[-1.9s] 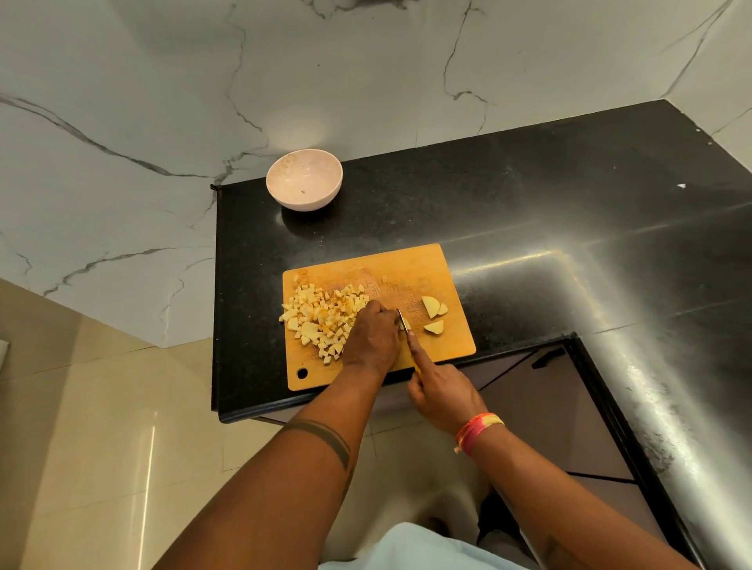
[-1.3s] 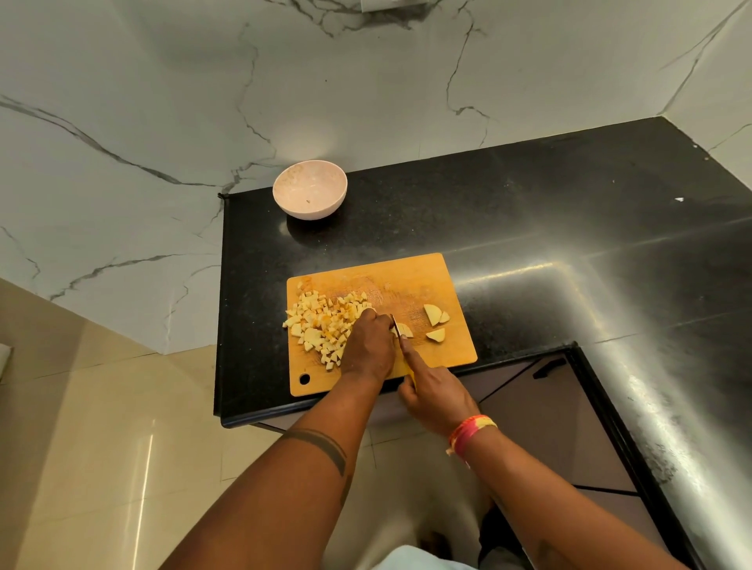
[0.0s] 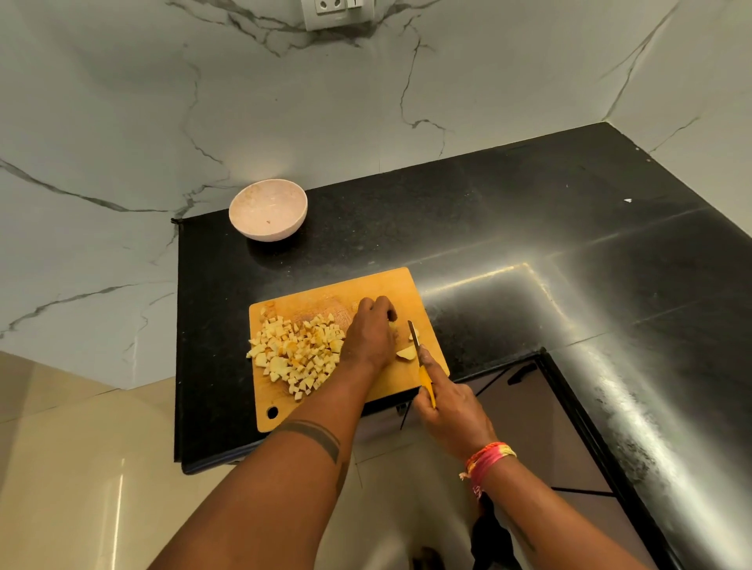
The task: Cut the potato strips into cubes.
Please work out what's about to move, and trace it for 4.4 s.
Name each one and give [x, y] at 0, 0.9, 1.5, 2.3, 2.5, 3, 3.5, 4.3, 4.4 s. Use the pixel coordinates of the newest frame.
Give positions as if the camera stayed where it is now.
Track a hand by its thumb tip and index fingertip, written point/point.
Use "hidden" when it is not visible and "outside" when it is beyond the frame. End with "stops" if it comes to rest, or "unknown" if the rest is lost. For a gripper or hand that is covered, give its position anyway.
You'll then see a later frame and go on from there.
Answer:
yellow-handled knife: [421, 362] [400, 346] [388, 339] [382, 325] [382, 318] [383, 315] [393, 331] [379, 315] [384, 322]
large potato slice: [395, 325] [381, 314] [367, 319] [369, 319] [370, 314] stops
left hand: [391, 329]/[393, 315] [376, 321]/[376, 306] [359, 321]/[360, 307] [364, 319]/[363, 305] [364, 315]/[364, 300] stops
right hand: [423, 390]/[425, 342] [401, 368]/[401, 324] [388, 359]/[386, 321] [387, 352]/[382, 314] [386, 346]/[382, 308] [390, 344]/[383, 308] [403, 366]/[395, 324] [390, 346]/[381, 309] [394, 352]/[385, 313]

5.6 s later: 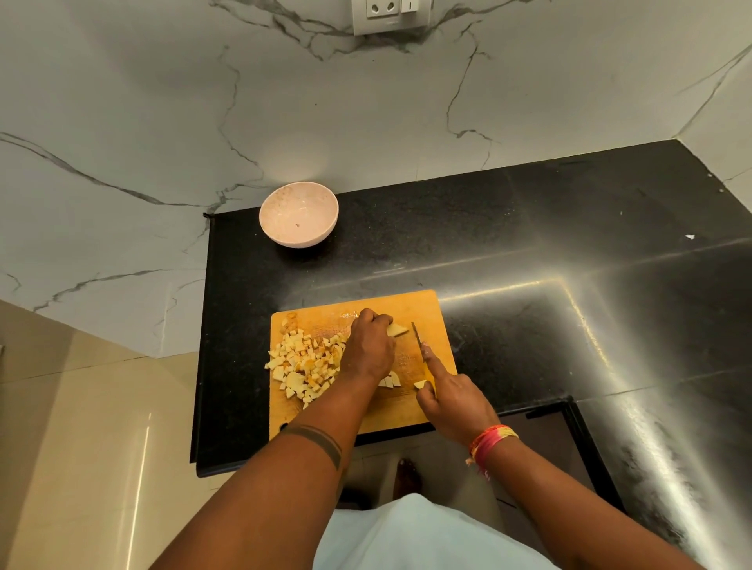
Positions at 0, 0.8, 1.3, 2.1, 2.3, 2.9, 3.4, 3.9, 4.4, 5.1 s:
yellow-handled knife: [425, 355] [404, 339] [415, 356] [410, 358] [397, 342] [411, 366] [438, 362] [439, 376] [433, 376] [431, 382]
potato wedge: [421, 384] [421, 384] [421, 384] [421, 384] [421, 384] [421, 384] [421, 384] [424, 380] [425, 379] [413, 359]
left hand: [389, 334]/[388, 313] [390, 330]/[391, 319] [386, 331]/[387, 317] [383, 328]/[383, 318] [379, 327]/[380, 318] [379, 328]/[382, 318] [422, 366]/[419, 355] [415, 372]/[413, 365] [428, 383]/[426, 362] [410, 361]/[405, 341]
right hand: [423, 384]/[426, 340] [406, 371]/[407, 327] [415, 391]/[416, 343] [412, 394]/[411, 345] [402, 376]/[401, 332] [420, 403]/[416, 354] [439, 392]/[438, 346] [441, 407]/[440, 361] [436, 403]/[437, 358] [433, 410]/[433, 362]

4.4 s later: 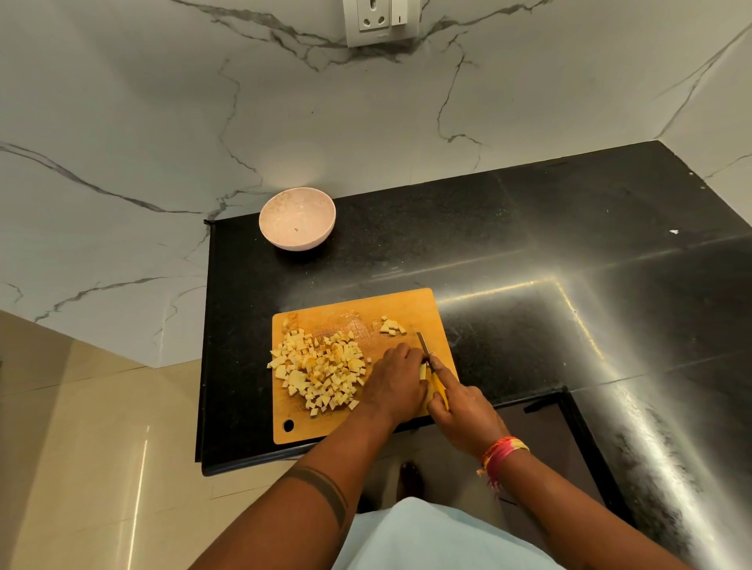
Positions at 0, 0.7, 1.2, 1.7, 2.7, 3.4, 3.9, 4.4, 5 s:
potato wedge: [423, 371] [411, 352] [407, 341] [404, 343] [409, 343] [409, 344] [411, 345] [412, 341] [407, 346]
left hand: [427, 376]/[424, 357] [408, 356]/[403, 336] [401, 340]/[400, 327] [402, 341]/[401, 333] [403, 345]/[405, 338] [402, 344]/[403, 339] [402, 341]/[402, 339] [414, 346]/[404, 333] [404, 347]/[403, 329]
right hand: [435, 395]/[434, 351] [432, 401]/[430, 355] [432, 400]/[431, 352] [428, 395]/[426, 346] [432, 417]/[431, 367] [424, 405]/[424, 355] [428, 416]/[428, 366] [443, 414]/[441, 367] [429, 411]/[431, 363]

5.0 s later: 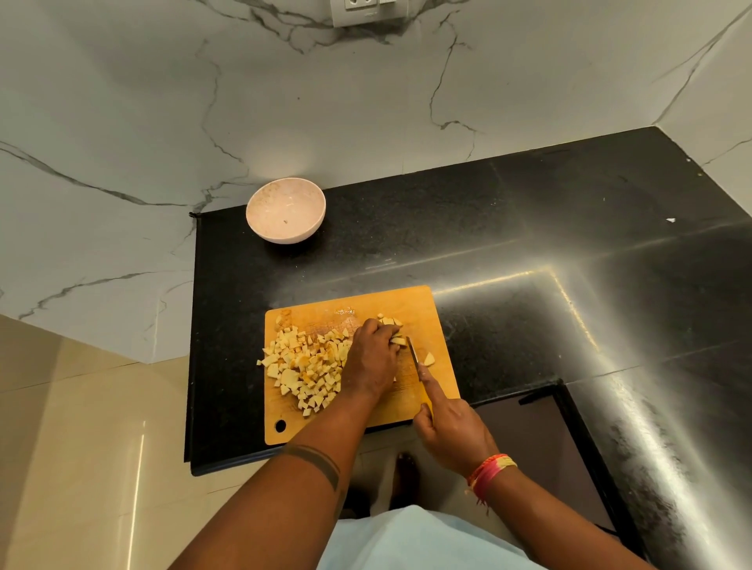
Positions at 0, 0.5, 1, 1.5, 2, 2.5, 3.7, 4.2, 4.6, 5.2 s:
yellow-handled knife: [421, 370] [413, 362] [419, 378] [407, 361] [428, 368] [439, 378] [429, 377] [425, 372] stops
small potato piece: [429, 360] [429, 360] [429, 360] [429, 360] [429, 360] hidden [411, 349] stops
left hand: [397, 342]/[396, 324] [397, 340]/[397, 329] [397, 338]/[396, 330] [391, 336]/[390, 334] [403, 342]/[400, 334] [413, 341]/[412, 338] [405, 340]/[405, 337] stops
right hand: [423, 407]/[425, 358] [415, 401]/[418, 352] [424, 420]/[425, 369] [412, 401]/[412, 352] [433, 404]/[432, 355] [443, 405]/[443, 359] [433, 421]/[435, 368] [430, 414]/[434, 364] [428, 406]/[430, 355] [425, 411]/[426, 362]

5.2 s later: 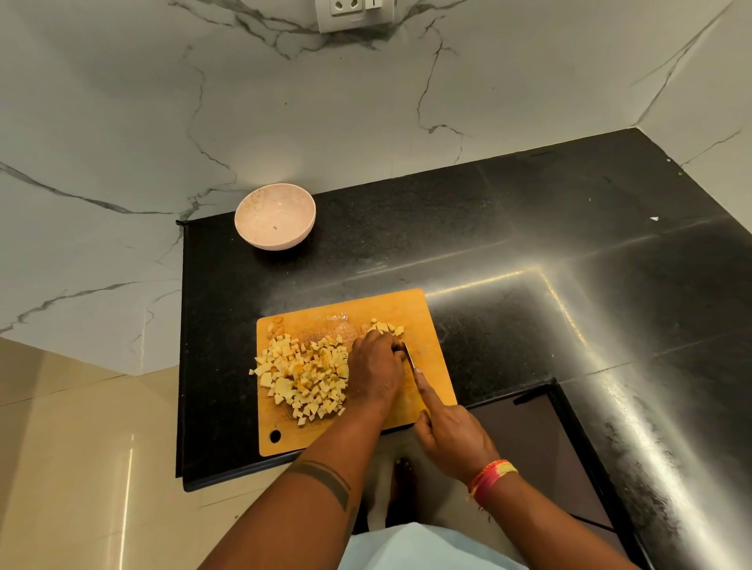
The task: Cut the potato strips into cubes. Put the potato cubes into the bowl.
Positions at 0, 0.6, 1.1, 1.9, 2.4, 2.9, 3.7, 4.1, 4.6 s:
yellow-handled knife: [416, 373] [416, 385] [428, 376] [414, 345] [445, 333] stops
orange cutting board: [350, 370] [350, 370] [350, 370] [350, 370] [350, 370] [352, 364] [328, 330] stops
handful of potato cubes: [325, 358] [325, 358] [325, 358] [325, 358] [325, 358] [325, 358] [325, 358] [307, 319] [301, 320]
left hand: [400, 346]/[399, 344] [393, 349]/[392, 346] [355, 360]/[360, 353] [381, 348]/[389, 342] [414, 331]/[415, 323] [383, 389]/[376, 361] [290, 323]/[282, 305] [285, 317]/[271, 300] [288, 347]/[276, 297]
right hand: [421, 416]/[421, 366] [424, 427]/[421, 376] [420, 414]/[430, 366] [412, 375]/[420, 334] [451, 348]/[454, 328] [385, 426]/[377, 356] [347, 352]/[358, 301] [340, 312]/[340, 290] [315, 352]/[316, 288]

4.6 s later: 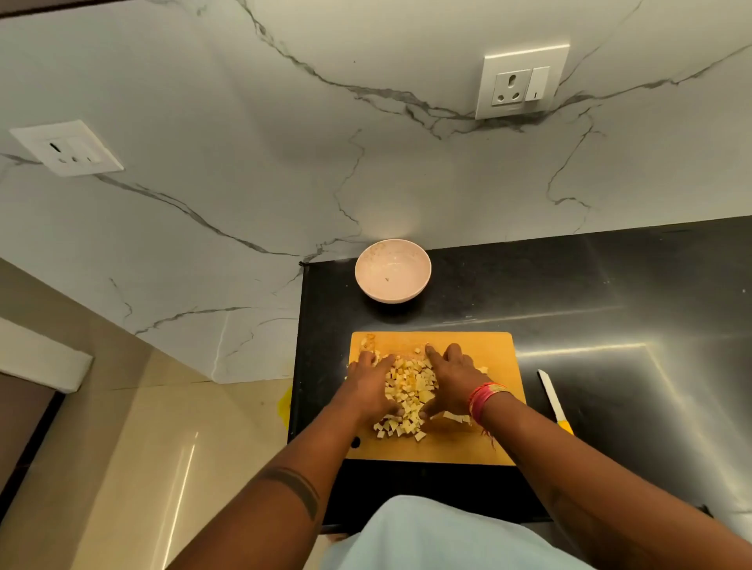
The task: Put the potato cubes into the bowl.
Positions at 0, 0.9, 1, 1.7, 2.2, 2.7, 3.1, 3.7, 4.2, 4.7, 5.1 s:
handful of potato cubes: [409, 380] [408, 376] [407, 379] [403, 354] [398, 280] [391, 273] stops
left hand: [399, 408]/[390, 354] [401, 397]/[400, 357] [402, 403]/[400, 357] [393, 363]/[396, 343] [394, 289]/[394, 278] [379, 266]/[388, 254] [386, 276]/[396, 264] [376, 357]/[385, 338] [371, 363]/[383, 337] [345, 376]/[352, 358] [354, 385]/[359, 364]
right hand: [423, 418]/[427, 349] [406, 400]/[406, 358] [405, 404]/[405, 359] [403, 366]/[402, 344] [398, 295]/[396, 284] [405, 268]/[400, 256] [416, 278]/[408, 274] [399, 365]/[385, 337] [400, 364]/[384, 339] [382, 358]/[371, 335] [381, 354]/[369, 340]

